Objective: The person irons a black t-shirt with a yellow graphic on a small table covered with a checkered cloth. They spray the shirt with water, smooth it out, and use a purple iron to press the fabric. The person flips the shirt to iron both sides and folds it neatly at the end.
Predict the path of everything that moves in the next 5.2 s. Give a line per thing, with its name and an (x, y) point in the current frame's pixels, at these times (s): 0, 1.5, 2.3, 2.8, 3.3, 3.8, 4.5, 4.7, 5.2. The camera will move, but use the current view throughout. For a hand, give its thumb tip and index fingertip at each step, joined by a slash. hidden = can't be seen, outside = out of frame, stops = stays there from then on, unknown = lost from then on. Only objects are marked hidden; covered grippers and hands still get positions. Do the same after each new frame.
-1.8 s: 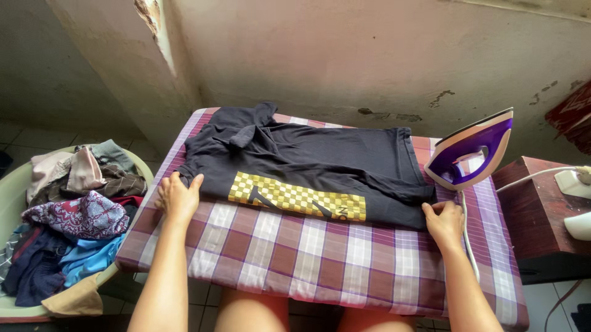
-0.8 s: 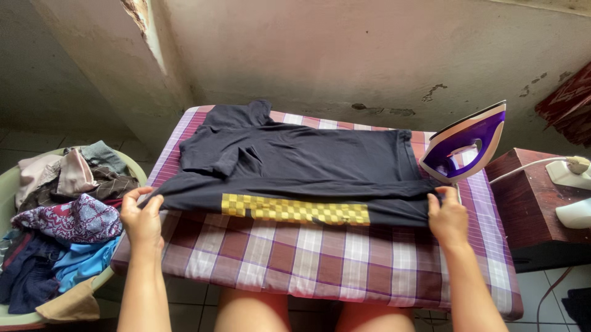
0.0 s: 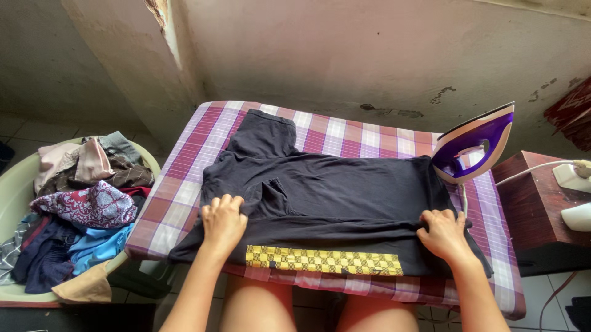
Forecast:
black t-shirt with yellow graphic: (323, 207) (319, 207) (318, 208) (326, 209) (323, 233) (333, 232) (323, 234) (326, 231) (324, 228)
left hand: (246, 213)/(240, 199) (235, 221)/(231, 202) (252, 143)/(239, 131) (240, 133)/(239, 119) (217, 215)/(217, 203) (219, 190)/(205, 193) (208, 169)/(205, 172) (211, 169)/(206, 175) (290, 229)/(281, 199)
right hand: (422, 230)/(422, 218) (298, 226)/(294, 211) (374, 171)/(367, 150) (449, 191)/(445, 184) (324, 218)/(327, 206) (289, 213)/(295, 201) (445, 211)/(452, 211) (450, 205)/(455, 208) (449, 229)/(468, 236)

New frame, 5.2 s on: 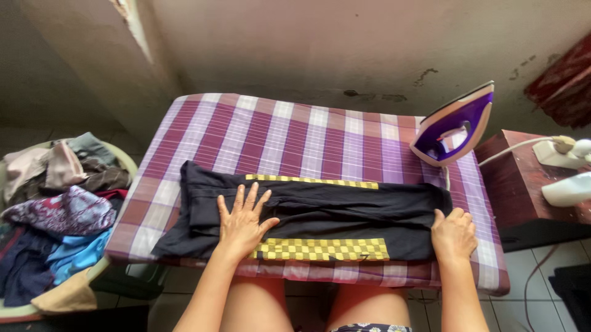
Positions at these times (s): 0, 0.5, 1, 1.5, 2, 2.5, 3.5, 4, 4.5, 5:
black t-shirt with yellow graphic: (312, 217) (312, 211) (252, 212) (249, 208) (253, 213) (277, 181) (292, 204) stops
purple iron: (454, 127) (454, 127) (454, 127) (454, 127) (454, 127) (454, 127) (454, 127) (335, 171) (273, 151) (312, 173)
left hand: (278, 220)/(268, 190) (276, 213)/(279, 186) (204, 196)/(211, 178) (200, 217)/(180, 209) (194, 227)/(183, 209) (251, 164)/(269, 163) (320, 210)/(309, 186) (281, 212)/(273, 203) (277, 217)/(272, 217) (275, 224)/(270, 224)
right hand: (435, 211)/(454, 216) (433, 186)/(439, 188) (283, 188)/(280, 171) (294, 199)/(308, 176) (305, 199)/(322, 179) (285, 252)/(256, 195) (448, 148)/(470, 143) (342, 161)/(345, 156) (268, 130)/(272, 134) (315, 153)/(318, 155)

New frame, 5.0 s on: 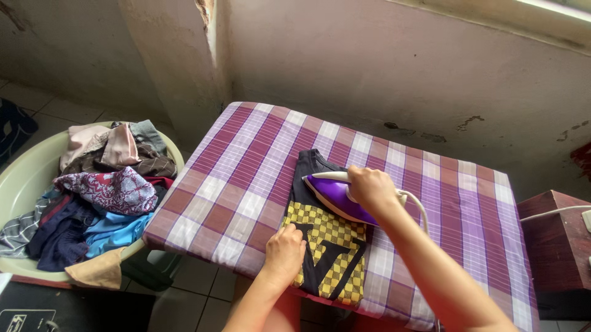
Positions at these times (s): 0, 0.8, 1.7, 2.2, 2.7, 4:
black t-shirt with yellow graphic: (328, 231) (328, 231) (326, 228) (310, 241) outside outside
purple iron: (349, 196) (428, 191) (455, 195) (455, 195) (455, 195) hidden
left hand: (305, 241)/(300, 240) (344, 197)/(334, 173) (310, 187)/(283, 177) (296, 193)/(291, 187) outside outside
right hand: (354, 177)/(357, 180) (433, 178)/(437, 175) (465, 223)/(489, 211) (329, 196)/(344, 190) (30, 201)/(34, 169) outside

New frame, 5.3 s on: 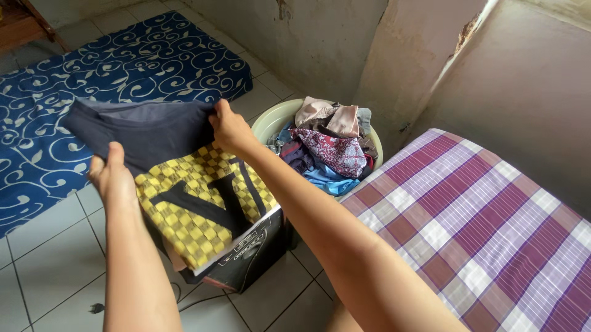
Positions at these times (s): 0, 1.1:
black t-shirt with yellow graphic: (180, 180) (178, 168)
left hand: (120, 146)/(118, 142) (213, 212)/(215, 181)
right hand: (211, 119)/(218, 110) (257, 198)/(249, 172)

